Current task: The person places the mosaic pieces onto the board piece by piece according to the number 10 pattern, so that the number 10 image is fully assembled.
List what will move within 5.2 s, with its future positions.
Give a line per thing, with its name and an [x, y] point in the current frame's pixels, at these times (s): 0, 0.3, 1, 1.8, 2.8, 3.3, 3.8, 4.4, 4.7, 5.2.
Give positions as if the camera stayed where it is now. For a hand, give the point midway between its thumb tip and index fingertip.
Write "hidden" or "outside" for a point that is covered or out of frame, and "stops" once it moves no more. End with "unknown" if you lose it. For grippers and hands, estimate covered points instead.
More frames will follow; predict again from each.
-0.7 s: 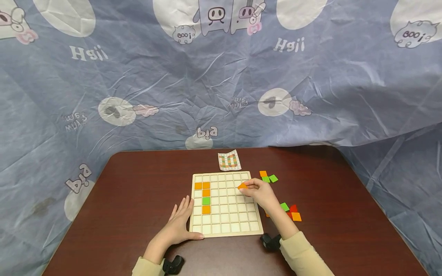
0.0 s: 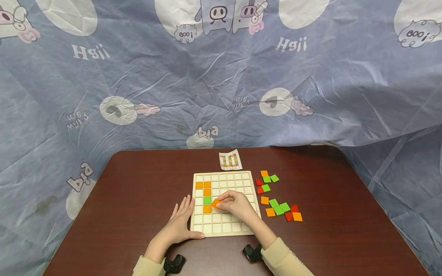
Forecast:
orange square tile: [216, 203] [209, 213] [207, 219] stops
green square tile: [285, 207] [285, 207] [285, 207] [285, 207] hidden hidden [284, 208] [287, 210] [287, 209] [273, 189]
right hand: [222, 203] [215, 212] [212, 217] [221, 205] [273, 194] [281, 203] [286, 209] [289, 211] [288, 210] [275, 188]

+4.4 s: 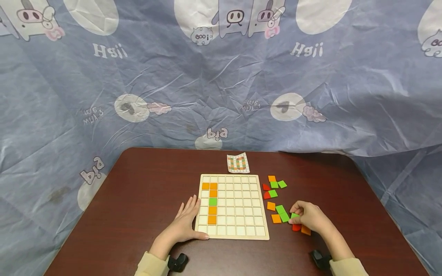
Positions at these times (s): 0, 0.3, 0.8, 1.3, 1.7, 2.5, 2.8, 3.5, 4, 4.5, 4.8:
green square tile: [294, 217] [294, 216] [281, 195] [245, 194] [211, 209] [202, 218] stops
right hand: [296, 219] [295, 217] [283, 194] [250, 192] [216, 207] [207, 217] [207, 217] [213, 210] [259, 193] [285, 201] [283, 208]

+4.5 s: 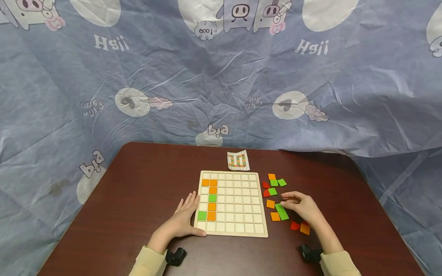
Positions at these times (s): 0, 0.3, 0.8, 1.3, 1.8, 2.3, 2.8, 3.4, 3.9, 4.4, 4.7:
green square tile: [280, 208] [280, 208] [279, 208] [281, 205] [251, 200] [223, 207] [220, 216] stops
right hand: [285, 200] [283, 206] [283, 210] [284, 207] [256, 201] [228, 208] [224, 215] [225, 216] [224, 216] [245, 185] [261, 178]

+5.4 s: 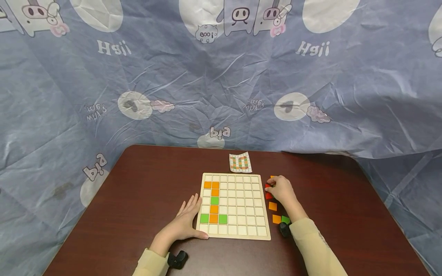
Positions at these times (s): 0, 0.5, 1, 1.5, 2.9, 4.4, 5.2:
red quarter-circle tile: [268, 186] [268, 186] [265, 178] [248, 176] [232, 186] stops
right hand: [271, 187] [272, 190] [266, 181] [253, 177] [236, 185] [280, 193] [280, 198]

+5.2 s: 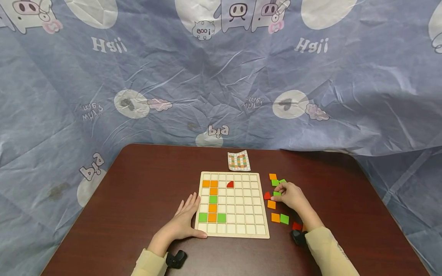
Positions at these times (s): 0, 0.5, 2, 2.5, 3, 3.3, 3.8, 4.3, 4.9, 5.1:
green square tile: [277, 194] [277, 190] [231, 192] stops
right hand: [278, 196] [280, 192] [235, 190] [235, 191] [248, 181] [264, 182] [275, 198] [276, 206] stops

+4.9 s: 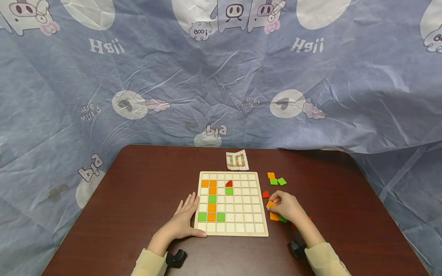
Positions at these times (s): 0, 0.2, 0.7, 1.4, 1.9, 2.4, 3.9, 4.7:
orange square tile: [271, 205] [271, 205] [258, 193] [232, 194] [230, 198] stops
right hand: [275, 206] [275, 206] [263, 194] [237, 192] [234, 196] [234, 197] [277, 197] [284, 217]

